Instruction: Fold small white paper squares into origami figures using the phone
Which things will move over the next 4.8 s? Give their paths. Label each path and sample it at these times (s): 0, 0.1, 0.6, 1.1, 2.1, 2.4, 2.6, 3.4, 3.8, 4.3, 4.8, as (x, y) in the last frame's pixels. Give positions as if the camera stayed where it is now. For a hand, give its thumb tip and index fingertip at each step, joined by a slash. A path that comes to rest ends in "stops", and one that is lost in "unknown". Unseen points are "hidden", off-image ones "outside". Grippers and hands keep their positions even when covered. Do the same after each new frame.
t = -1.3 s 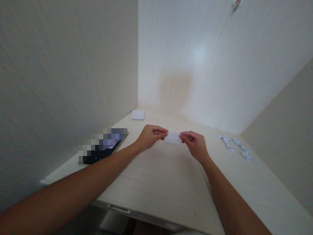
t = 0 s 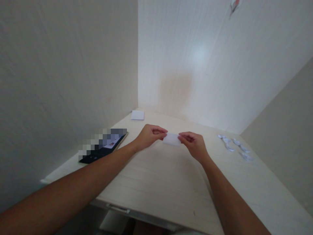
left hand: (168, 136)/(168, 133) (169, 136)/(168, 133) (168, 136)/(168, 133) (170, 140)/(170, 137) (170, 142)/(170, 139) (170, 141)/(170, 139) (170, 141)/(170, 139) (170, 140)/(170, 138) stops

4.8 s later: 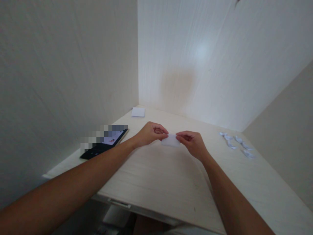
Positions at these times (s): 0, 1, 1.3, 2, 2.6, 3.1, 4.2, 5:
small white paper square: (171, 140) (171, 141) (172, 145) (173, 142) (174, 139) (177, 137) stops
left hand: (170, 137)/(168, 135) (169, 138)/(168, 137) (171, 141)/(170, 137) (171, 133)/(169, 126) (176, 138)/(173, 140) (175, 136)/(174, 137) (174, 137)/(172, 141) (175, 142)/(174, 144)
right hand: (176, 138)/(176, 136) (175, 139)/(174, 137) (174, 140)/(172, 143) (176, 137)/(176, 141) (177, 134)/(178, 138) (181, 131)/(181, 135) (180, 132)/(180, 136) (182, 131)/(182, 135)

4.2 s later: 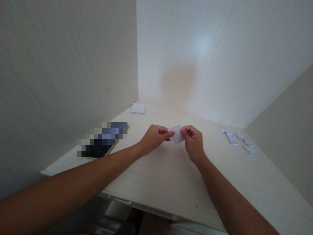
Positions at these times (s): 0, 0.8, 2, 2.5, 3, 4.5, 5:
small white paper square: (176, 134) (178, 133) (192, 128) (181, 131) (179, 132) (178, 133) (177, 134)
left hand: (175, 133)/(173, 138) (177, 139)/(175, 141) (181, 147)/(179, 147) (180, 147)/(180, 146) (180, 143)/(179, 144) (179, 140)/(175, 142) (176, 139)/(172, 140)
right hand: (182, 129)/(181, 133) (184, 127)/(184, 131) (196, 124)/(196, 127) (186, 127)/(186, 130) (184, 128)/(184, 131) (183, 128)/(183, 132) (182, 129)/(182, 133)

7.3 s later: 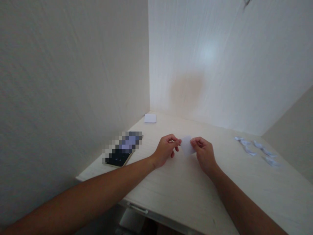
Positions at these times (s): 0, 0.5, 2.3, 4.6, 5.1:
left hand: (183, 140)/(178, 144) (182, 141)/(179, 145) (115, 173)/(116, 164) (119, 170)/(109, 147) (120, 169)/(112, 147)

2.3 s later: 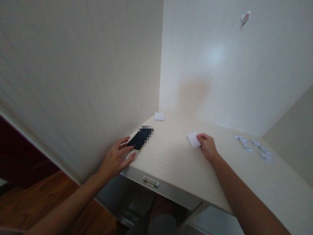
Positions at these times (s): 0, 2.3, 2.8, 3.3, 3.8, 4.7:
left hand: (134, 155)/(134, 149) (137, 152)/(131, 134) (138, 152)/(133, 135) (165, 151)/(165, 147) (193, 140)/(191, 145) (191, 144)/(190, 141)

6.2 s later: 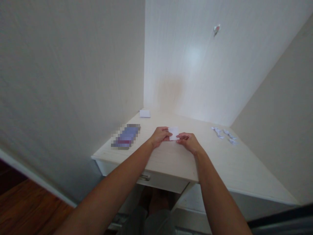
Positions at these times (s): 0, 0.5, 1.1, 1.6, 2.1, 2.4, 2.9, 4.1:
right hand: (177, 142)/(177, 137) (178, 138)/(176, 137) (178, 134)/(178, 136) (178, 134)/(179, 137) (180, 131)/(182, 132) (180, 131)/(181, 128) (179, 133)/(179, 130) (177, 135)/(176, 134)

